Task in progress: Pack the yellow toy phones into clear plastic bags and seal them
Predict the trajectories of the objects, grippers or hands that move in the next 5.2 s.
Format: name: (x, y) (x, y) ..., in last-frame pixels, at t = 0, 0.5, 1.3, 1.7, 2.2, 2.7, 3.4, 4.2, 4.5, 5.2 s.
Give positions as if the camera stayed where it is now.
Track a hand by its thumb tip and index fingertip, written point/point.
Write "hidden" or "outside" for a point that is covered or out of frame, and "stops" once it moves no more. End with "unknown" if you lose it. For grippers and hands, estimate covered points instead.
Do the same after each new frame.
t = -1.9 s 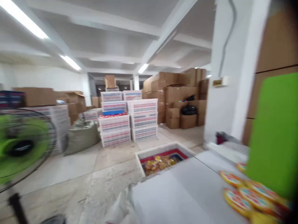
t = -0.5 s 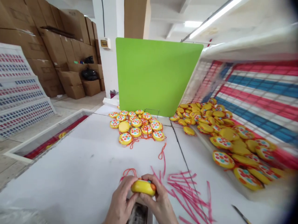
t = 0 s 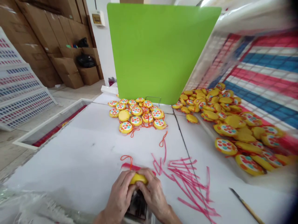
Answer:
yellow toy phone: (138, 179) (144, 147) (153, 174) (152, 169) (141, 177) (142, 201) (142, 195) (142, 193) (139, 192) hidden
clear plastic bag: (137, 200) (137, 200) (137, 200) (137, 200) (134, 193) (138, 198) (140, 194) (139, 192) (136, 195) hidden
pink adhesive backing strip: hidden hidden hidden hidden hidden (138, 167) (150, 164) hidden hidden hidden
left hand: (133, 181)/(137, 173) (139, 189)/(145, 181) (138, 181)/(142, 179) (139, 183)/(142, 183) (125, 175)/(128, 173) (133, 167)/(135, 174) (130, 172)/(134, 177) (130, 170)/(132, 175) (124, 171)/(125, 173) unknown
right hand: (138, 183)/(135, 175) (148, 147)/(148, 145) (157, 175)/(157, 169) (156, 173)/(154, 165) (148, 176)/(145, 165) (144, 178)/(146, 187) (158, 163)/(156, 166) (150, 171)/(149, 169) (153, 175)/(151, 176) (161, 131)/(162, 126)

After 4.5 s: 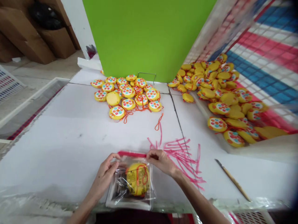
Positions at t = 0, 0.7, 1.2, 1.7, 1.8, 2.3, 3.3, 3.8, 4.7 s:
yellow toy phone: (155, 106) (155, 106) (155, 112) (144, 151) (145, 153) (153, 208) (149, 140) (152, 158) (137, 161)
right hand: (149, 159)/(148, 161) (157, 114)/(158, 109) (156, 119)/(152, 111) (146, 158)/(147, 144) (146, 162)/(147, 148) outside/(155, 203) (153, 146)/(154, 140) (158, 158)/(157, 151) (143, 162)/(139, 152)

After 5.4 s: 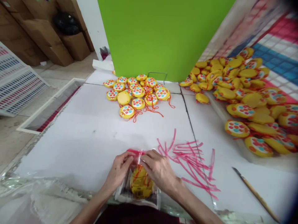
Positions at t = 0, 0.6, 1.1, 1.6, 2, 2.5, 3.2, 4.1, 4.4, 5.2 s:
yellow toy phone: (142, 182) (141, 183) (143, 180) (142, 178) (142, 178) (141, 178) (53, 103) hidden hidden hidden
yellow toy phone: (127, 111) (127, 111) (127, 111) (127, 111) (127, 111) (127, 111) (127, 111) (142, 123) (151, 137) (154, 151)
clear plastic bag: (141, 178) (142, 179) (144, 178) (142, 175) (142, 176) (140, 179) (55, 108) hidden hidden hidden
pink adhesive backing strip: (139, 156) (139, 155) (156, 152) (187, 167) (232, 189) stops
left hand: (135, 156)/(138, 157) (136, 160)/(139, 164) (133, 161)/(137, 162) (130, 159)/(133, 161) (131, 160)/(133, 162) (125, 158)/(126, 157) (75, 136)/(72, 130) (141, 164)/(144, 164) (140, 163)/(144, 158) (139, 159)/(143, 159)
right hand: (142, 161)/(141, 163) (139, 161)/(136, 160) (166, 148)/(163, 150) (213, 178)/(208, 168) (173, 155)/(169, 154) (153, 157)/(154, 159) (152, 138)/(147, 131) (144, 129)/(144, 124) (152, 141)/(151, 134) (161, 155)/(159, 142)

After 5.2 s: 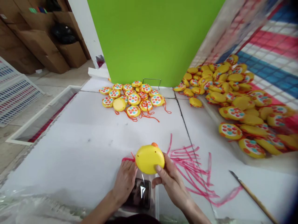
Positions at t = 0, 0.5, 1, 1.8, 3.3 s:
yellow toy phone: (150, 159) (149, 176) (140, 165) (142, 191) (144, 178)
clear plastic bag: (139, 189) (139, 189) (136, 189) (138, 189) (146, 178)
left hand: (136, 168)/(140, 167) (135, 171)/(140, 167) (134, 176)/(137, 180) (132, 161)/(133, 167) (131, 163)/(131, 166)
right hand: (157, 163)/(155, 149) (157, 178)/(155, 166) (146, 172)/(142, 159) (144, 175)/(145, 179) (205, 163)/(201, 157)

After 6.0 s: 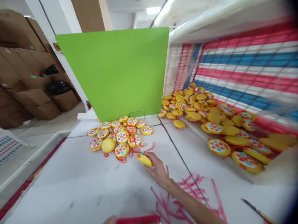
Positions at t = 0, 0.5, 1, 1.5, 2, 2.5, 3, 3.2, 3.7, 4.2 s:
yellow toy phone: (145, 160) outside outside outside outside outside outside outside outside outside
clear plastic bag: (138, 221) (138, 221) (138, 221) (138, 221) (138, 221) outside outside outside outside outside
pink adhesive backing strip: hidden hidden hidden hidden hidden hidden outside outside outside (197, 204)
right hand: (147, 165)/(143, 155) outside outside/(147, 213) (156, 216)/(155, 205) outside outside/(138, 221) outside outside outside (201, 204)/(204, 210)

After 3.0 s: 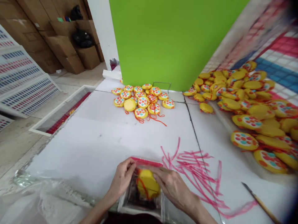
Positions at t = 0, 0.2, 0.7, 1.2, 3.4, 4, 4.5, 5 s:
yellow toy phone: (148, 184) (146, 198) (146, 200) (146, 194) hidden hidden hidden hidden
yellow toy phone: (141, 113) (141, 113) (141, 113) (141, 113) (142, 137) (154, 175) (156, 174) (154, 164)
clear plastic bag: (144, 187) (144, 192) (145, 195) (145, 190) hidden hidden hidden hidden
pink adhesive backing strip: (147, 166) (143, 164) (142, 164) (199, 170) hidden hidden hidden hidden
left hand: (138, 163)/(139, 169) (139, 165)/(140, 169) (139, 170)/(143, 176) (134, 169)/(136, 171) unknown
right hand: (154, 176)/(150, 177) (150, 174)/(151, 179) (141, 168)/(140, 170) (203, 171)/(203, 175) (144, 141)/(139, 129) (157, 183)/(162, 168) (162, 185)/(164, 168) (156, 177)/(160, 161)

